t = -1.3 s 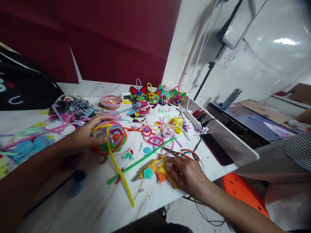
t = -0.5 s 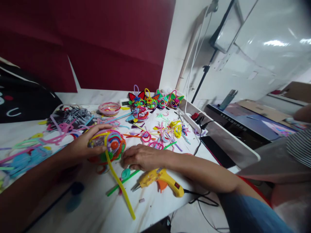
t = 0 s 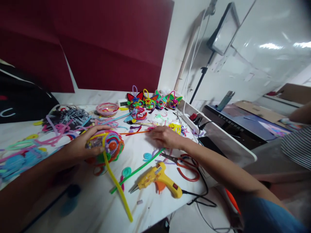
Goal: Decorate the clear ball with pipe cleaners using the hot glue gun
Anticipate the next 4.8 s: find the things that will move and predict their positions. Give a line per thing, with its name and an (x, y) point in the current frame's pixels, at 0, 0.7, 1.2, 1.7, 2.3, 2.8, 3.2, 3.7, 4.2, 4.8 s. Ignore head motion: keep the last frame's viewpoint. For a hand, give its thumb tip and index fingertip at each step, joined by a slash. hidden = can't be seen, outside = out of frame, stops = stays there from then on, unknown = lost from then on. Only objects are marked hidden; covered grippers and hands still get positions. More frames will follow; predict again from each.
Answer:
clear ball decorated with pipe cleaners: (105, 146) (106, 146) (105, 147) (105, 146) (105, 147) (107, 147) (114, 145) (130, 141) (129, 142) (127, 142)
long yellow pipe cleaner: (113, 177) (113, 178) (113, 177) (113, 177) (116, 180) (115, 181) (122, 177) (136, 175) stops
red-handled scissors: (182, 164) (182, 169) (178, 155) (178, 143) stops
long green pipe cleaner: (138, 169) (144, 146) (144, 139) (172, 133) stops
short pink pipe cleaner piece: (122, 183) (122, 183) (122, 183) (134, 153) hidden hidden hidden hidden hidden hidden
left hand: (108, 145)/(109, 128) (109, 145)/(110, 129) (108, 145)/(110, 128) (108, 146)/(109, 128) (107, 147)/(110, 128) (107, 148)/(110, 128) (116, 145)/(115, 124) (132, 143)/(130, 121) (131, 142)/(127, 120) (125, 140)/(122, 124)
right hand: (153, 142)/(149, 143) (165, 157)/(160, 152) (164, 148)/(161, 143) (143, 159)/(137, 157) (155, 147)/(149, 145) (172, 178)/(165, 169) (169, 176)/(163, 167) (143, 145)/(139, 134) (134, 144)/(130, 135) (136, 143)/(132, 134)

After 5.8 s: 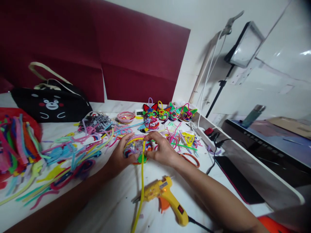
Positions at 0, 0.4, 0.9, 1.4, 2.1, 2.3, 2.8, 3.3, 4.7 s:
left hand: (138, 153)/(133, 135) (139, 153)/(133, 135) (140, 152)/(133, 133) (141, 152)/(133, 133) (140, 152)/(133, 133) (140, 152)/(133, 133) (141, 152)/(134, 133) (140, 150)/(133, 133) (144, 174)/(138, 177)

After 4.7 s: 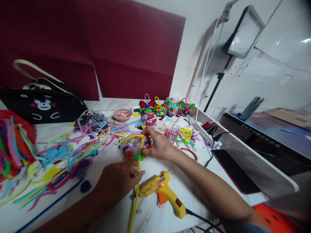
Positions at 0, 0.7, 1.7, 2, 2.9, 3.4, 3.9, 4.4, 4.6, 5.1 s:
long yellow pipe cleaner: (138, 180) (137, 155) (140, 150) (140, 150) (140, 150) (136, 152) (132, 152) (125, 153) stops
left hand: (141, 171)/(135, 174) (129, 159)/(134, 156) (135, 153)/(137, 151) (136, 153)/(138, 154) (137, 151)/(134, 156) (137, 150)/(132, 157) (135, 150)/(133, 155) (133, 149)/(131, 153) (132, 149)/(131, 151) (130, 151)/(130, 152)

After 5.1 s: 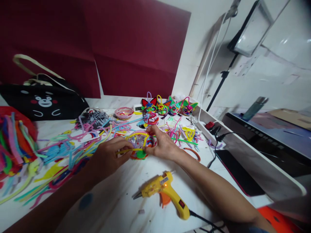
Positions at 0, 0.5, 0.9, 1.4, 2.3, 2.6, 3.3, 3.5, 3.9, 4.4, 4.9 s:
long yellow pipe cleaner: (126, 151) (137, 150) (123, 152) (121, 155) (110, 162) (109, 162) (108, 164) (143, 139) stops
left hand: (133, 150)/(133, 151) (132, 152)/(135, 152) (132, 147)/(133, 142) (135, 142)/(138, 129) (137, 148)/(138, 131) (136, 147)/(139, 131) (138, 147)/(142, 132) (138, 146)/(142, 133) (137, 147)/(142, 133) (137, 145)/(143, 133) (136, 150)/(143, 133)
right hand: (145, 149)/(146, 133) (146, 149)/(147, 133) (146, 149)/(146, 132) (146, 150)/(146, 133) (148, 141)/(147, 131) (152, 141)/(150, 136) (172, 199)/(170, 188) (173, 201)/(170, 188) (174, 203)/(172, 190) (176, 203)/(174, 187) (175, 199)/(175, 186)

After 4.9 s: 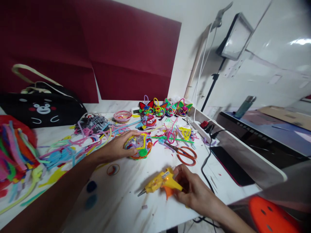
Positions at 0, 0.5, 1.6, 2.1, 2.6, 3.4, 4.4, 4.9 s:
long yellow pipe cleaner: (144, 141) (145, 141) (145, 142) (145, 142) (146, 141) (145, 139) (115, 132) (114, 132)
left hand: (137, 151)/(142, 135) (137, 149)/(142, 134) (138, 149)/(143, 135) (138, 148)/(144, 135) (138, 150)/(143, 134) (137, 145)/(140, 148) (140, 144)/(142, 147) (140, 144)/(143, 146)
right hand: (175, 193)/(174, 181) (173, 193)/(175, 184) (148, 146)/(147, 140) (148, 147)/(146, 139) (148, 146)/(146, 137) stops

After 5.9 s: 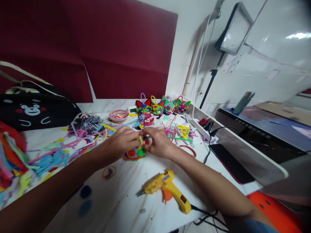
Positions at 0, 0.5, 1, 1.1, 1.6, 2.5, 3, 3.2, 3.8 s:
long yellow pipe cleaner: (112, 129) (109, 125) (124, 129) (125, 129) stops
left hand: (137, 144)/(139, 148) (137, 143)/(140, 143) (133, 141)/(132, 140) (133, 140)/(133, 139) (132, 140)/(133, 140) (133, 141)/(135, 142) stops
right hand: (145, 146)/(139, 136) (145, 146)/(140, 136) (144, 146)/(139, 137) (144, 146)/(139, 137) (144, 146)/(139, 137) (139, 148)/(138, 138) (139, 148)/(137, 137) (139, 147)/(137, 137) (136, 147)/(136, 136)

